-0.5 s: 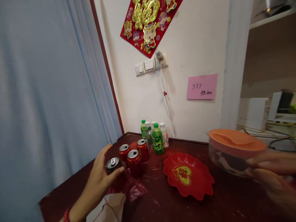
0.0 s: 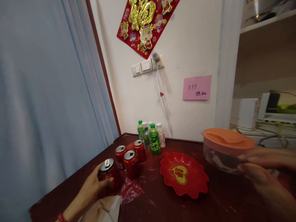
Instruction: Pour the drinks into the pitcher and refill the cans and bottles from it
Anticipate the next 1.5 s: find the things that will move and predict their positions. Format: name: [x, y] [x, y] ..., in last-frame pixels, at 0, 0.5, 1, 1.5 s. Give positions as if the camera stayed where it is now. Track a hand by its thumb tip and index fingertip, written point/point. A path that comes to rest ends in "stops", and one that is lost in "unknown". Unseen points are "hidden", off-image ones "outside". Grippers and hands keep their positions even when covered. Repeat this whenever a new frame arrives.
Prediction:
red can with black top band: [132, 161] [150, 154] [178, 161] [179, 163]

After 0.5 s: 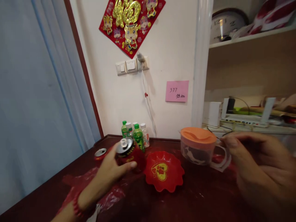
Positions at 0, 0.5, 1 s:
red can with black top band: [131, 156] [159, 160] [159, 162]
left hand: [135, 159]/[130, 143] [163, 164]/[160, 150] [161, 168]/[160, 150]

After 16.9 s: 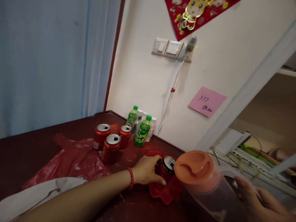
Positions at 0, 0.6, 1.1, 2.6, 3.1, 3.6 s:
red can with black top band: [166, 169] [165, 168] [164, 166] outside outside outside
clear pitcher with orange lid: hidden [219, 183] [212, 172] [212, 162] stops
left hand: [167, 186]/[163, 162] [168, 179]/[167, 158] [169, 176]/[171, 158] outside outside outside

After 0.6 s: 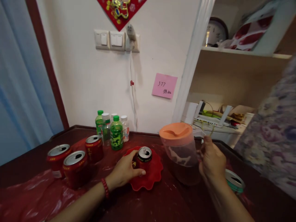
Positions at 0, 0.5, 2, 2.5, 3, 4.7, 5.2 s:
red can with black top band: [144, 162] [143, 161] [224, 199] [231, 198] [236, 206] stops
clear pitcher with orange lid: [181, 154] [178, 147] [177, 138] stops
left hand: [146, 171]/[143, 152] [146, 168]/[146, 151] outside/[231, 186] outside/[235, 183] outside/[176, 204] [114, 214]/[115, 218] [118, 221]/outside
right hand: [206, 136]/[205, 150] [206, 143]/[197, 152] unknown

